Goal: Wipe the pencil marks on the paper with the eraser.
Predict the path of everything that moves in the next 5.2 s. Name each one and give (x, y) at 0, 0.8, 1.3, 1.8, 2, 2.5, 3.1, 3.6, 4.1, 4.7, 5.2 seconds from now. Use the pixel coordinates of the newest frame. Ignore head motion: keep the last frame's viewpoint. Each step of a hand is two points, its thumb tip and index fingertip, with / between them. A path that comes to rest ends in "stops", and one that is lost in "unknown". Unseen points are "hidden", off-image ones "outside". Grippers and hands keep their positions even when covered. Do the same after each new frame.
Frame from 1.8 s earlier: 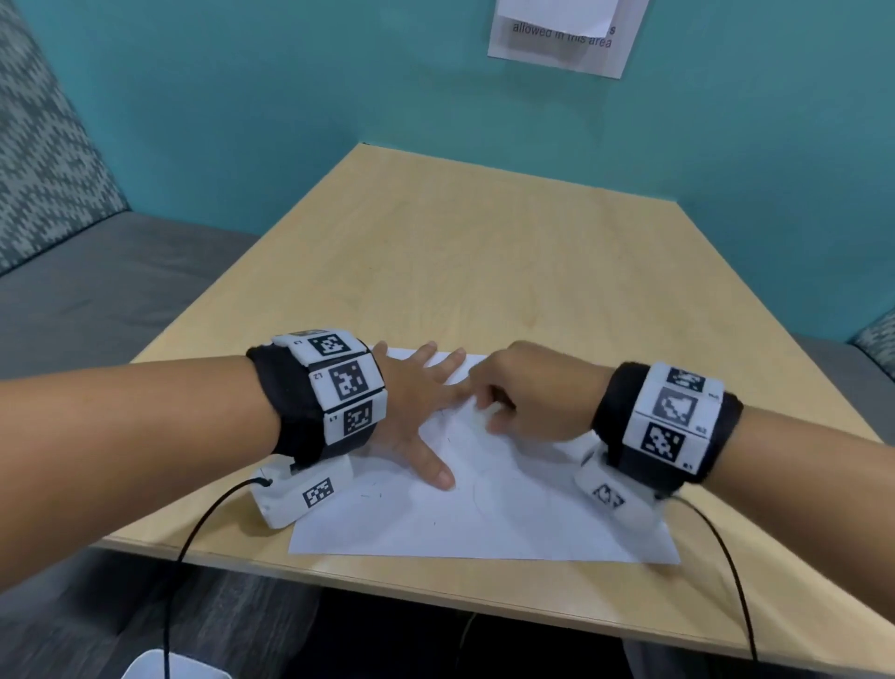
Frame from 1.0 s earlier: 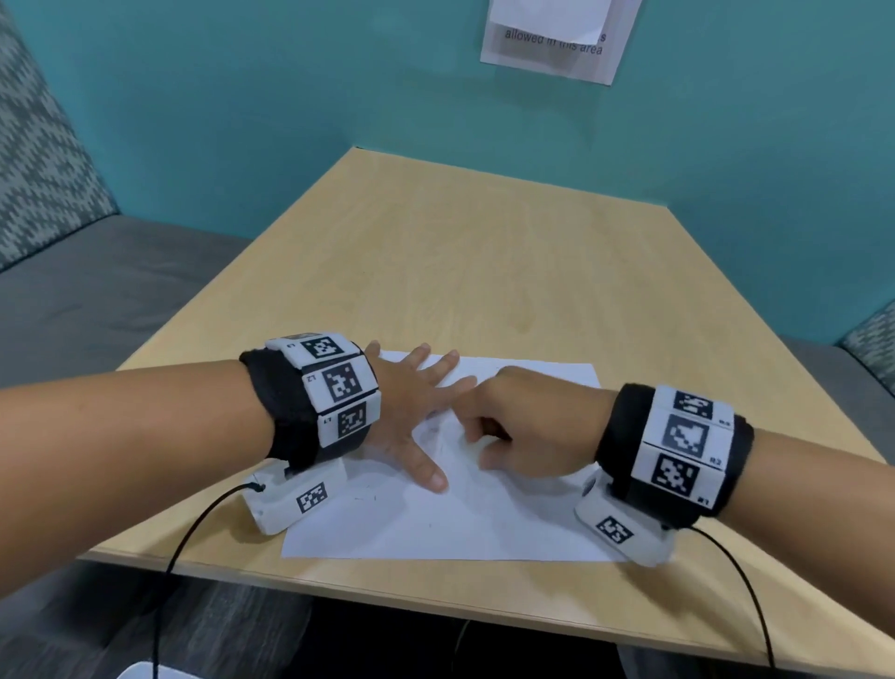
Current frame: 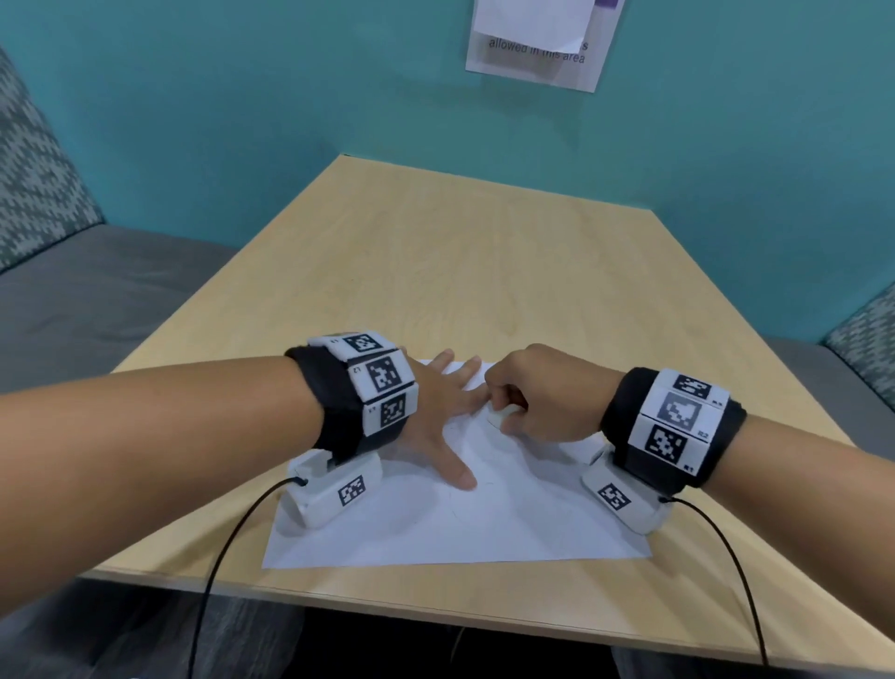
white sheet of paper: (454, 459) (454, 461) (453, 460) (451, 458) (452, 459) (454, 459) (453, 449) (440, 453) (440, 447) (436, 442) (447, 439)
small white eraser: (501, 417) (487, 438) (491, 435) (511, 406) (500, 439) (506, 443) (500, 429) (455, 481) (465, 458) (486, 438) (502, 423)
left hand: (471, 486)/(501, 387) (470, 485)/(501, 390) (467, 487)/(502, 390) (468, 486)/(497, 379) (466, 486)/(502, 382) (467, 485)/(496, 379) (447, 526)/(483, 402) (445, 528)/(479, 431) (447, 524)/(481, 429) (450, 519)/(485, 401) (449, 515)/(481, 395)
right hand: (510, 415)/(511, 412) (497, 439)/(493, 432) (499, 437)/(494, 435) (516, 413)/(517, 405) (509, 442)/(510, 436) (511, 446)/(515, 437) (507, 427)/(505, 421) (467, 481)/(470, 474) (471, 461)/(472, 454) (480, 479)/(486, 476) (504, 427)/(506, 421)

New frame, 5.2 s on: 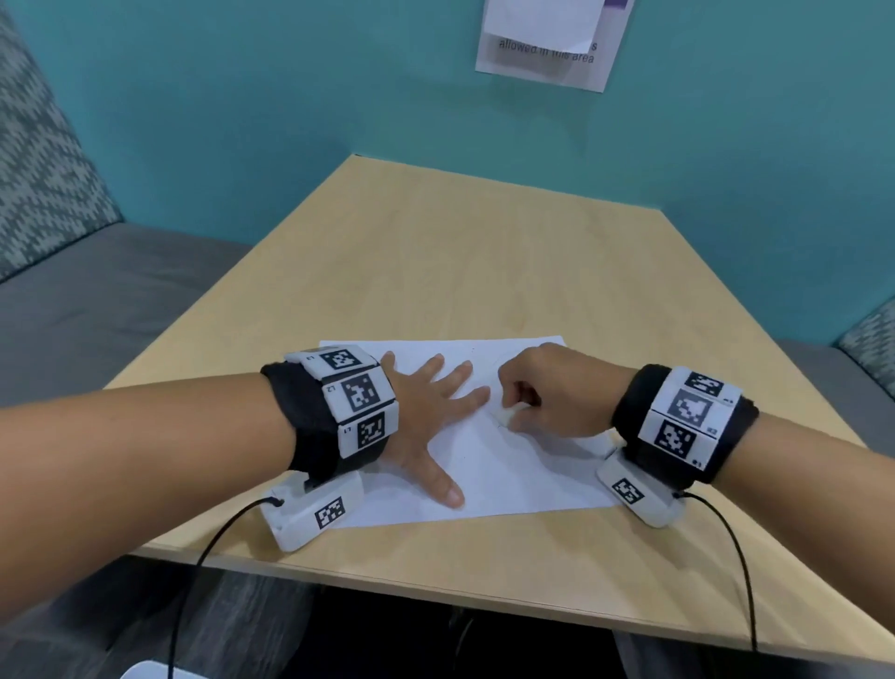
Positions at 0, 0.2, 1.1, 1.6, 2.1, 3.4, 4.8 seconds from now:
white sheet of paper: (454, 430) (451, 430) (452, 430) (452, 427) (450, 424) (452, 425) (415, 477)
small white eraser: (509, 414) (492, 449) (505, 447) (491, 475) (523, 424) (515, 471) (482, 417)
left hand: (456, 503)/(488, 388) (454, 505)/(492, 389) (476, 503)/(516, 396) (478, 506)/(516, 406) (477, 504)/(513, 389) (468, 508)/(511, 386) (483, 454)/(495, 377)
right hand: (511, 418)/(513, 413) (504, 443)/(503, 445) (516, 444)/(510, 443) (502, 474)/(507, 468) (525, 429)/(528, 423) (525, 473)/(526, 463) (484, 419)/(492, 412)

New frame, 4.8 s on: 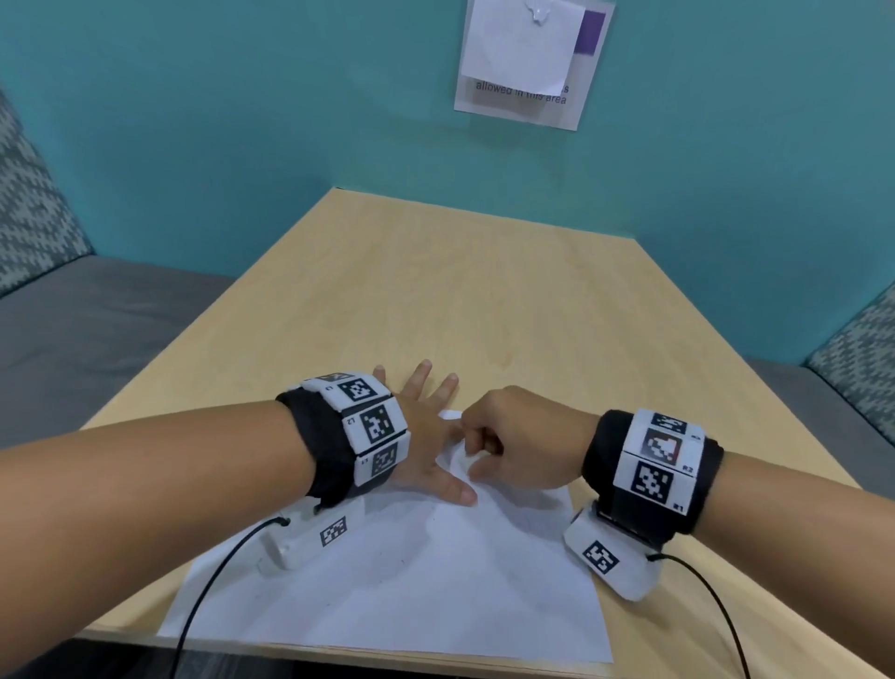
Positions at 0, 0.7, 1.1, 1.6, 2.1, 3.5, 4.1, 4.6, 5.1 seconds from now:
small white eraser: (471, 461) (487, 429) (480, 443) (503, 425) (497, 455) (506, 460) (508, 456) (526, 435) (525, 459)
left hand: (473, 500)/(483, 415) (474, 499)/(489, 406) (473, 500)/(482, 409) (475, 497)/(481, 401) (471, 499)/(479, 402) (493, 509)/(505, 407) (490, 510)/(502, 406) (502, 514)/(517, 415) (497, 519)/(514, 416)
right hand: (474, 463)/(481, 455) (486, 433)/(493, 426) (486, 444)/(491, 441) (507, 428)/(508, 427) (504, 457)/(506, 450) (513, 460)/(508, 456) (516, 456)/(516, 454) (532, 439)/(537, 436) (531, 457)/(529, 452)

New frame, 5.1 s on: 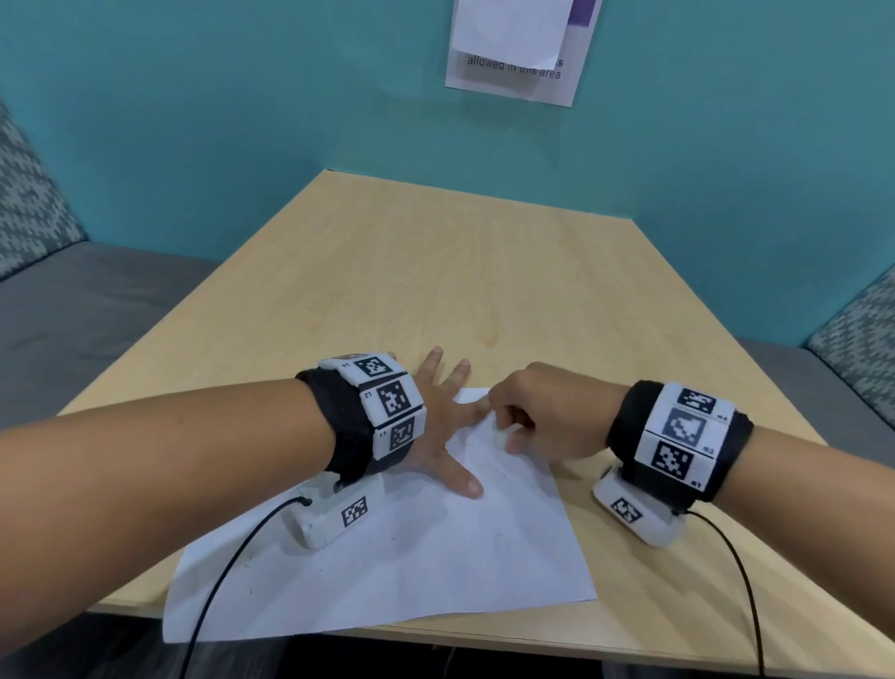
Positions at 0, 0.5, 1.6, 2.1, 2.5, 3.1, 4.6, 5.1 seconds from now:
white sheet of paper: (387, 501) (388, 500) (381, 481) (378, 478) (379, 477) (379, 478) (382, 463) (380, 463)
small white eraser: (505, 437) (490, 455) (474, 426) (465, 473) (490, 437) (505, 423) (509, 437) (491, 473)
left hand: (477, 496)/(497, 395) (473, 494)/(500, 395) (445, 510)/(480, 405) (444, 511)/(482, 402) (442, 510)/(477, 395) (468, 503)/(493, 394) (471, 502)/(503, 395) (462, 527)/(503, 418)
right hand: (511, 434)/(510, 430) (498, 455)/(499, 448) (483, 428)/(482, 424) (478, 472)/(472, 468) (496, 441)/(497, 432) (512, 424)/(516, 419) (516, 438)/(521, 433) (503, 472)/(501, 470)

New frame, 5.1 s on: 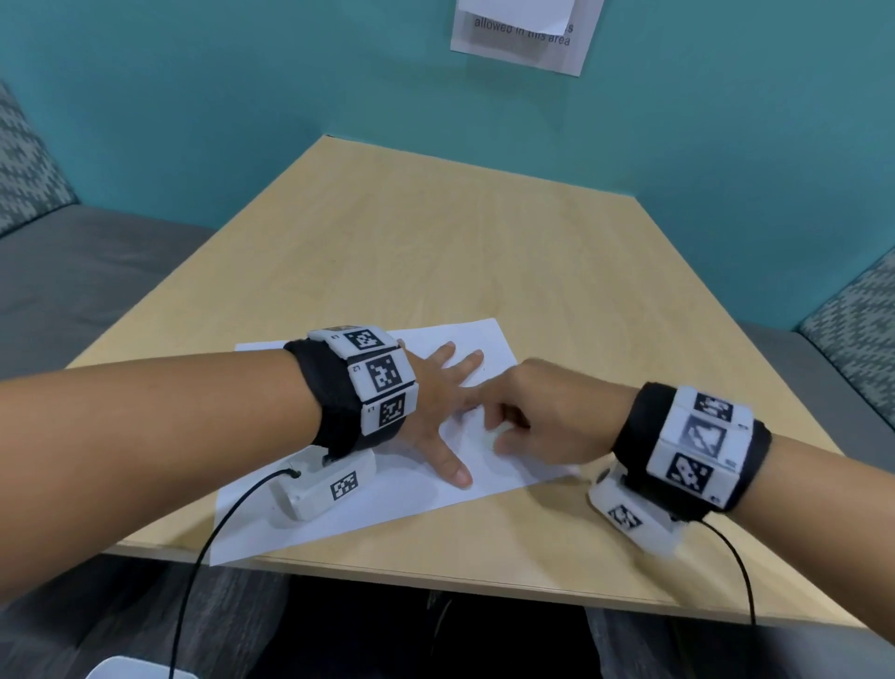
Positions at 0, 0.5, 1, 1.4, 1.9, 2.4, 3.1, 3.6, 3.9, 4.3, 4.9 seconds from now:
small white eraser: (492, 435) (493, 432) (486, 465) (514, 421) (508, 440) (504, 443) (525, 425) (518, 447) (517, 445) (524, 427) (601, 422)
left hand: (462, 485)/(504, 385) (463, 482)/(504, 387) (462, 483)/(502, 379) (462, 483)/(501, 373) (483, 478)/(521, 391) (483, 478)/(518, 401) (482, 480)/(526, 377) (480, 483)/(523, 378) (478, 484)/(525, 381) (474, 484)/(525, 380) (478, 494)/(541, 368)
right hand: (504, 434)/(502, 432) (501, 434)/(498, 429) (503, 461)/(503, 461) (518, 428)/(523, 420) (517, 440)/(511, 434) (516, 442)/(511, 435) (529, 426)/(529, 421) (527, 443)/(531, 436) (527, 442)/(528, 437) (528, 431)/(532, 424) (590, 422)/(616, 422)

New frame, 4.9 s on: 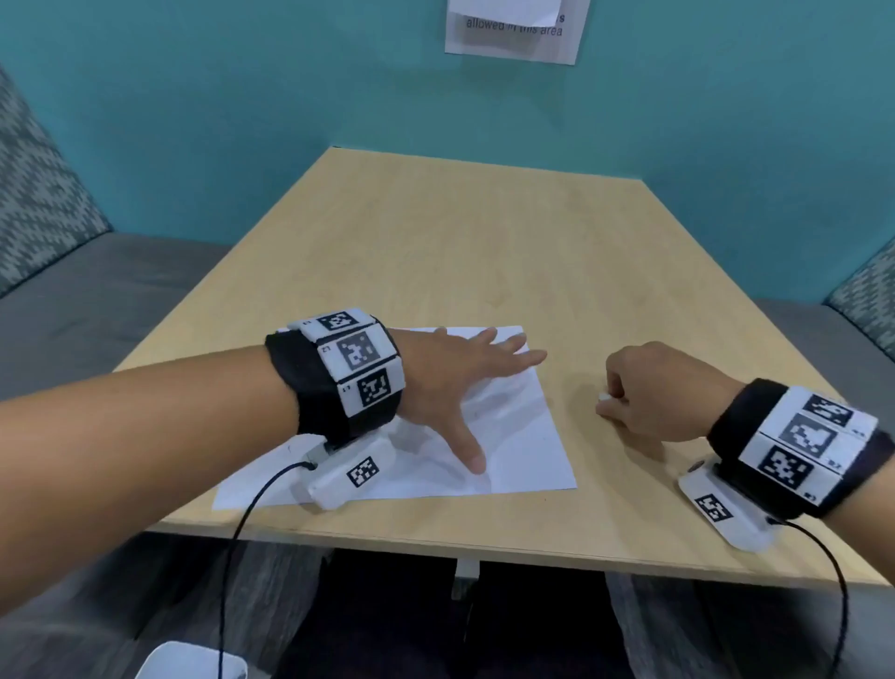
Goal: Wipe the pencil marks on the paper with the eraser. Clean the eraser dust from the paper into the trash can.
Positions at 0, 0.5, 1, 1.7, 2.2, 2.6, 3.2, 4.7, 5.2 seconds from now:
white sheet of paper: (406, 412) (355, 440) (245, 593) outside outside outside outside hidden outside
small white eraser: (604, 398) (611, 415) (611, 415) hidden hidden hidden hidden hidden hidden
left hand: (484, 468)/(540, 348) (203, 416)/(128, 336) (72, 626)/(63, 567) outside outside outside outside outside outside
right hand: (594, 399)/(621, 397) (490, 510)/(502, 482) (400, 570)/(468, 607) outside/(201, 646) outside/(156, 659) (200, 655)/(185, 650) (175, 667)/(178, 668) unknown

